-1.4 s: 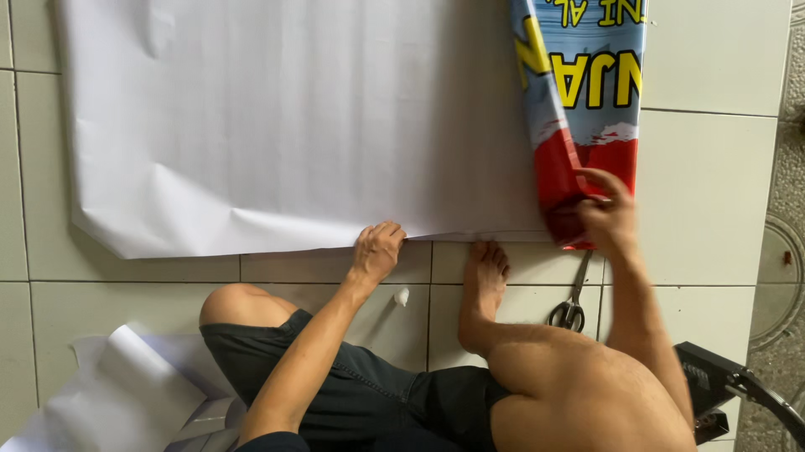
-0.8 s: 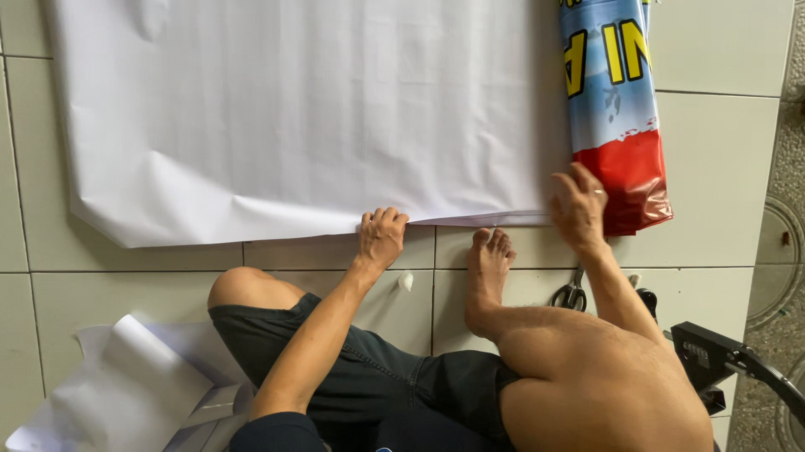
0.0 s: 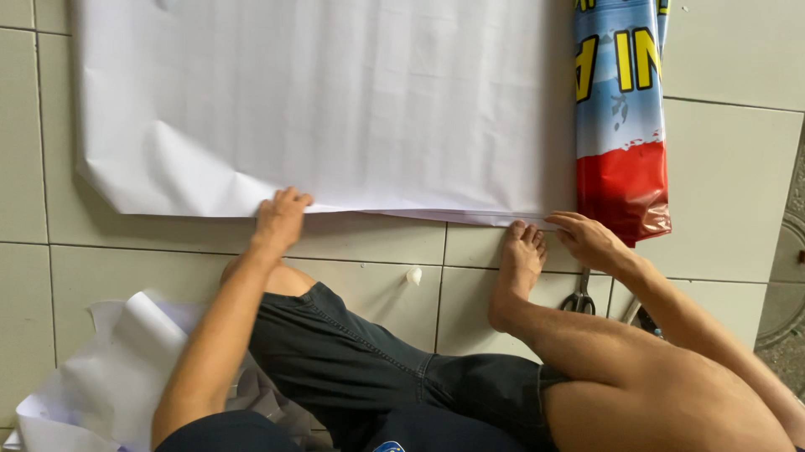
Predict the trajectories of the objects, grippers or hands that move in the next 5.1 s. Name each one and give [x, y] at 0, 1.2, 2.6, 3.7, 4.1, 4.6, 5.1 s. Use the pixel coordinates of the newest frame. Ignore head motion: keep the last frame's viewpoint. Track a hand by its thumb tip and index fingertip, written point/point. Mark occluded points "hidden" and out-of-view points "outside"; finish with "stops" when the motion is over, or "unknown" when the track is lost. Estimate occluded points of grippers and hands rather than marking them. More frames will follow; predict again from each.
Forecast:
large printed vinyl banner with white back: [371, 100] [376, 107] [369, 117] [373, 123] [367, 127] [364, 117] [372, 120]
left hand: [296, 215]/[310, 208] [437, 214]/[422, 212] [411, 209]/[391, 205] [387, 208]/[371, 204] [304, 199]/[289, 196] [295, 197]/[283, 196] [301, 194]/[291, 183]
right hand: [557, 232]/[546, 218] [498, 256]/[494, 225] [505, 225]/[505, 192] [476, 247]/[465, 221] [380, 243]/[364, 217] [351, 235]/[334, 210] [391, 238]/[365, 227]

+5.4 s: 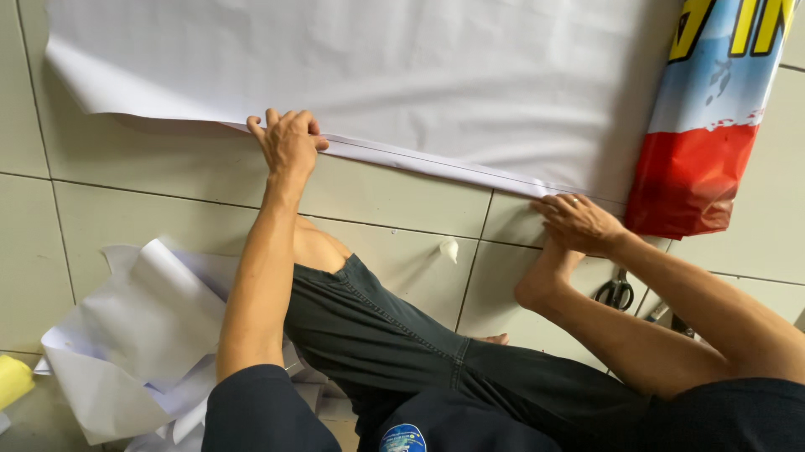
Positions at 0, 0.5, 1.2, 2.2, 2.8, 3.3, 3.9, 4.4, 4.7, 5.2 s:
small white glue bottle: [449, 250] [449, 250] [449, 250] [369, 134] [350, 147] [356, 150] [478, 172] [562, 176] [583, 179] [579, 174]
right hand: [544, 224]/[532, 205] [493, 145]/[502, 100] [482, 206]/[455, 189] [364, 143]/[365, 123] [352, 153]/[341, 142] [358, 156]/[349, 146] [479, 176]/[474, 167] [559, 182]/[557, 169] [581, 184]/[579, 171] [598, 170]/[585, 165]

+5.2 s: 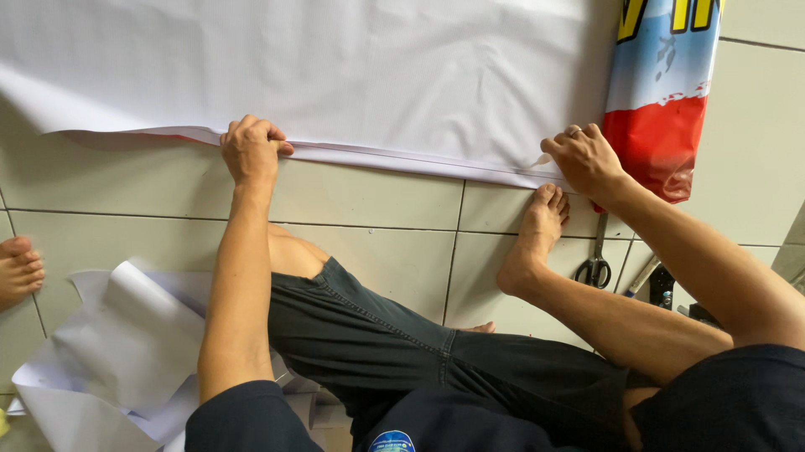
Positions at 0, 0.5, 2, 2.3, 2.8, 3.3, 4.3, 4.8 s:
large printed vinyl banner with white back: [358, 69] [357, 62] [366, 65] [357, 63] [351, 64] [361, 58] [368, 61] [371, 58]
small white glue bottle: [543, 158] [432, 231] stops
left hand: [291, 145]/[279, 141] [290, 147]/[279, 142] [283, 144]/[273, 142] [282, 144]/[272, 144] [285, 175]/[287, 147] [293, 191]/[292, 149] [447, 193]/[467, 166] [446, 196]/[466, 167]
right hand: [561, 152]/[548, 149] [436, 233]/[423, 228] [410, 199]/[390, 175] [330, 192]/[304, 163] [311, 190]/[284, 158] [358, 190]/[337, 167] [524, 211]/[515, 188] [514, 208]/[510, 175]

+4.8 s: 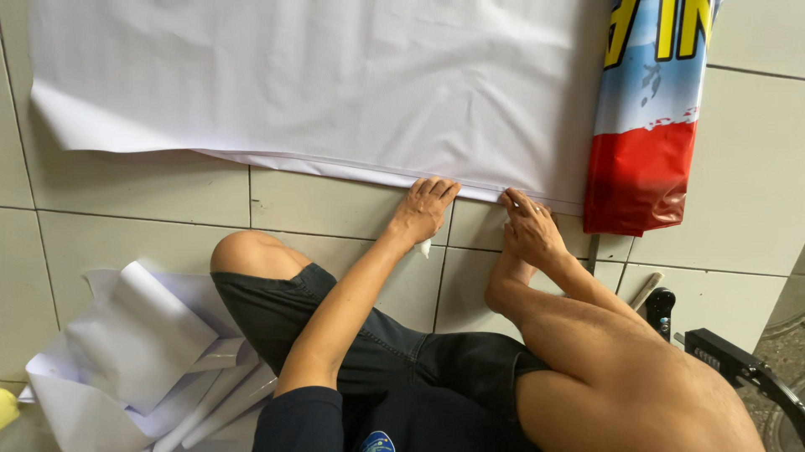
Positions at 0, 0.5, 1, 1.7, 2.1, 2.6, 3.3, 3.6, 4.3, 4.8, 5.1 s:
large printed vinyl banner with white back: [371, 82] [370, 69] [373, 77] [374, 88] [386, 74] [378, 74] [388, 41] [398, 49] [478, 76] [458, 78] [447, 72]
left hand: [439, 213]/[459, 186] [395, 200]/[399, 176] [397, 202]/[407, 181] [469, 226]/[474, 207] [497, 220]/[507, 184] [487, 241]/[497, 206] [392, 181]/[367, 145] [394, 199]/[377, 148] [421, 207]/[428, 175] [231, 199]/[237, 163] [192, 194]/[194, 167]
right hand: [505, 228]/[502, 195] [681, 154]/[734, 150] [634, 180]/[639, 159] [555, 199]/[554, 194] [572, 204]/[566, 198] [624, 212]/[667, 215] [649, 194]/[660, 199] [689, 194]/[707, 199] [669, 182]/[702, 167] [515, 184]/[534, 154] [517, 192]/[537, 154]

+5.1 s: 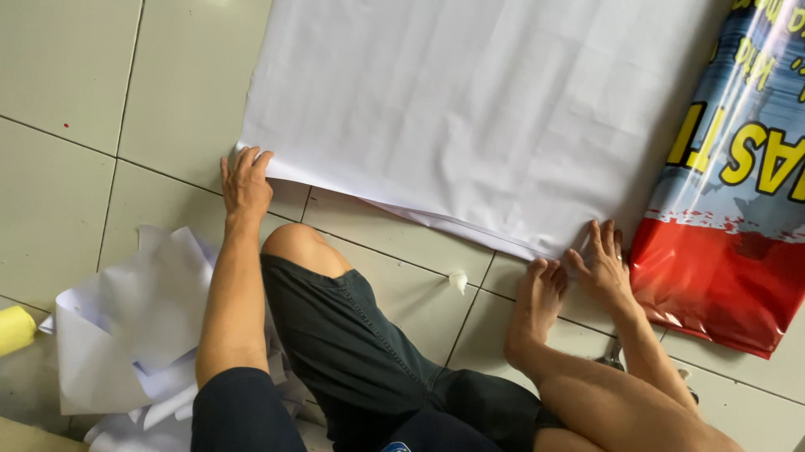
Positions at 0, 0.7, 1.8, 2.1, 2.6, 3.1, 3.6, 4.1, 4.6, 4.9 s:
large printed vinyl banner with white back: [528, 126] [504, 129] [476, 129] [472, 121] [473, 120] [479, 135] [472, 140] [472, 142] [467, 144] [466, 146]
small white glue bottle: [458, 281] [458, 281] [458, 281] [458, 281] [458, 281] [440, 260] [421, 237] [428, 287] [420, 280] [420, 280]
left hand: [260, 179]/[270, 155] [265, 155]/[255, 155] [264, 154]/[242, 156] [261, 155]/[240, 158] [264, 157]/[245, 152] [248, 163]/[249, 152] stops
right hand: [566, 252]/[593, 220] [471, 261]/[458, 250] [365, 233]/[347, 207] [308, 212]/[284, 186] [332, 206]/[308, 196] [445, 300]/[429, 270] [403, 249]/[406, 237] [428, 280]/[409, 282] [476, 268]/[462, 240] [430, 246]/[411, 221]

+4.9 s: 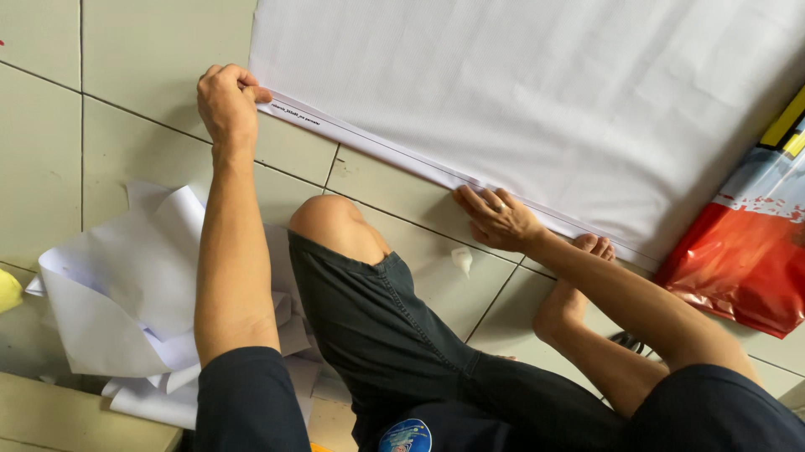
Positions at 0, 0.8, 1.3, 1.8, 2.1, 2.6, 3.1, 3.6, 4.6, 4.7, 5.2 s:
large printed vinyl banner with white back: [535, 107] [530, 104] [539, 99] [536, 109] [535, 100] [512, 90] [506, 94] [507, 95] [522, 114] stops
small white glue bottle: [462, 259] [462, 259] [462, 259] [462, 261] [442, 212] [298, 93] [278, 106] [283, 111] [480, 184] [492, 188] [516, 182]
left hand: [256, 99]/[257, 90] [266, 101]/[249, 87] [264, 97]/[262, 89] [266, 95]/[258, 88] [255, 98]/[253, 94] [238, 107]/[244, 99] [245, 107]/[242, 99] [242, 110]/[243, 98] [244, 109]/[249, 94] stops
right hand: [473, 220]/[457, 193] [310, 154]/[285, 116] [474, 208]/[449, 199] [456, 268]/[448, 242] [428, 220]/[426, 204] [305, 103]/[298, 82] [288, 117]/[278, 97] [296, 121]/[283, 102] [488, 191]/[478, 178] [502, 193]/[490, 181] [528, 182]/[514, 174]

